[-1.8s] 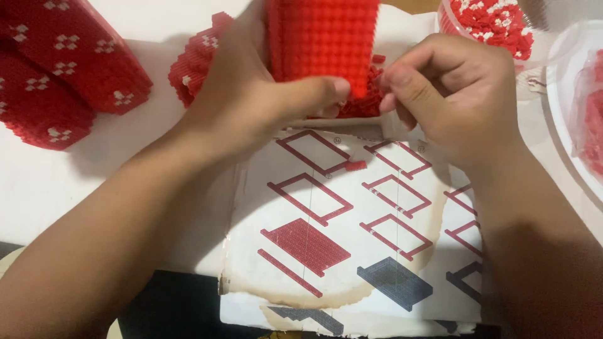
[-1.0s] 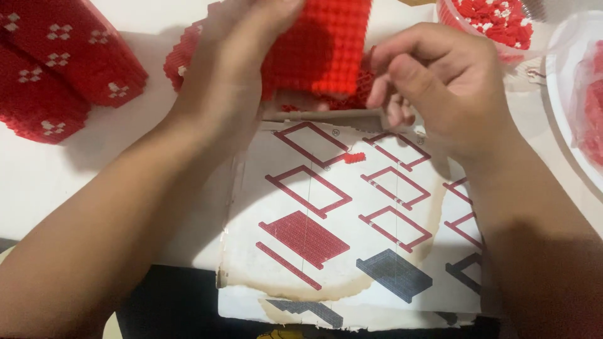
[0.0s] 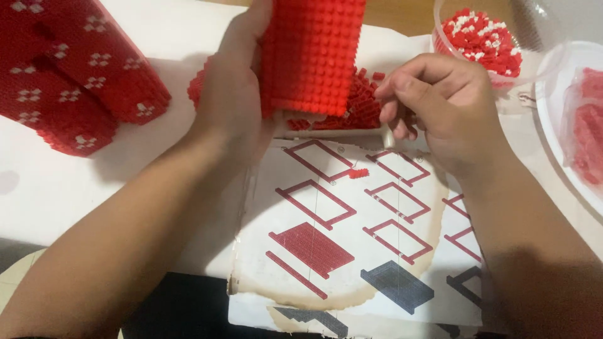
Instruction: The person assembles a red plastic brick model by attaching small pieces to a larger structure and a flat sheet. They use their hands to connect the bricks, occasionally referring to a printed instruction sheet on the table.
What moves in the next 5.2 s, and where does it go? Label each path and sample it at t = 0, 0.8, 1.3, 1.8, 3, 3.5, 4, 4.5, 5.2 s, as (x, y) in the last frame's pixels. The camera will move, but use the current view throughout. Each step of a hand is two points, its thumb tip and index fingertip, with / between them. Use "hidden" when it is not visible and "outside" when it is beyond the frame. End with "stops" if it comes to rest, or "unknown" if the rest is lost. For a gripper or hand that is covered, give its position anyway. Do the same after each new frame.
large red studded brick plate: (311, 57) (320, 65) (239, 45) (295, 171) (291, 215) stops
small cluster of joined red bricks: hidden hidden hidden (366, 104) (359, 97) (369, 89) (375, 89) (411, 57) (365, 91)
left hand: (264, 3)/(303, 28) (305, 39)/(310, 17) outside (318, 121)/(325, 118) (346, 82)/(346, 83) (365, 102)/(359, 89) (368, 106)/(365, 92) (364, 112)/(364, 105) (360, 105)/(365, 87)
right hand: (393, 79)/(382, 96) (429, 51)/(402, 72) (379, 96)/(372, 75) (368, 107)/(364, 91) (366, 95)/(363, 89) (366, 91)/(371, 86) (370, 90)/(374, 88) (421, 49)/(414, 52) (369, 96)/(379, 85)

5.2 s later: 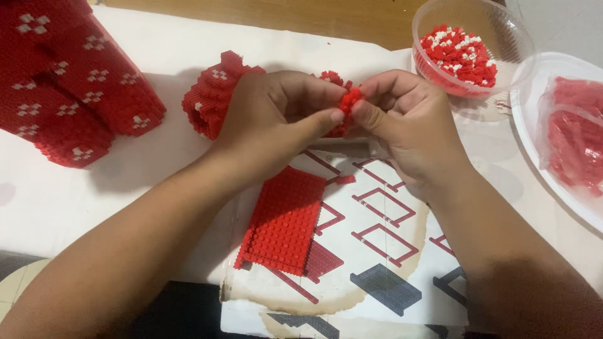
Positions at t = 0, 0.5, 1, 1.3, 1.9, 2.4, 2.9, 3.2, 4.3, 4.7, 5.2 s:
left hand: (345, 115)/(349, 98) (339, 108)/(340, 102) (352, 108)/(346, 93) (354, 113)/(351, 99) (346, 101)/(345, 88) (343, 107)/(342, 89) (349, 110)/(346, 96) (349, 108)/(348, 96) (344, 105)/(354, 94) (343, 105)/(358, 106) (336, 107)/(358, 95)
right hand: (353, 106)/(363, 97) (367, 92)/(360, 92) (360, 97)/(362, 89) (364, 100)/(368, 96) (364, 96)/(366, 96) (356, 99)/(359, 103) (353, 98)/(357, 101) (355, 96)/(362, 99) (367, 96)/(360, 104) (373, 96)/(364, 107) (383, 97)/(369, 103)

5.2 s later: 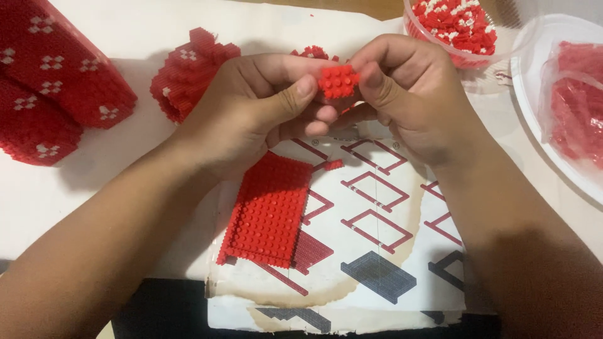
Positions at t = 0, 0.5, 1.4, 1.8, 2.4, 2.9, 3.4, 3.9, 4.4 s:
small cluster of joined red bricks: (337, 81) (333, 72) (320, 75) (330, 77) (335, 83) (334, 85) (345, 78) hidden hidden
left hand: (314, 85)/(340, 71) (321, 85)/(332, 63) (321, 83)/(313, 57) (330, 91)/(322, 72) (330, 95)/(326, 77) (329, 98)/(327, 83) (295, 121)/(255, 131) (262, 170)/(280, 148) (270, 208)/(260, 167)
right hand: (365, 71)/(353, 79) (346, 66)/(344, 72) (329, 84)/(329, 68) (339, 76)/(339, 67) (340, 85)/(349, 78) (337, 85)/(347, 79) (346, 80)/(345, 78) (331, 181)/(333, 169) (321, 128)/(330, 122)

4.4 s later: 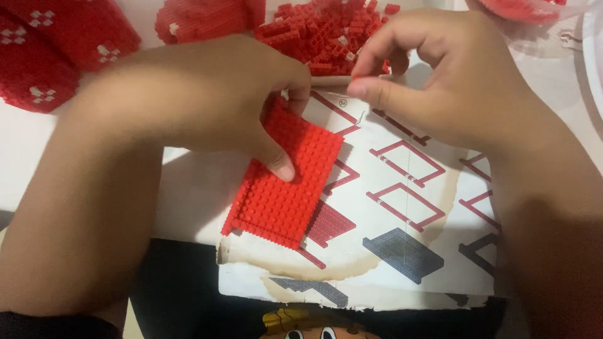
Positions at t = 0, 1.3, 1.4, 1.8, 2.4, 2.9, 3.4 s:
large red studded brick plate: (283, 177) (282, 13) (285, 21) (338, 59) outside outside outside
left hand: (287, 177)/(278, 130) outside outside outside outside outside outside/(352, 6)
right hand: (351, 87)/(363, 80) (399, 8)/(370, 6) (405, 8)/(374, 22) (418, 15)/(407, 35) outside outside (347, 47)/(355, 33)

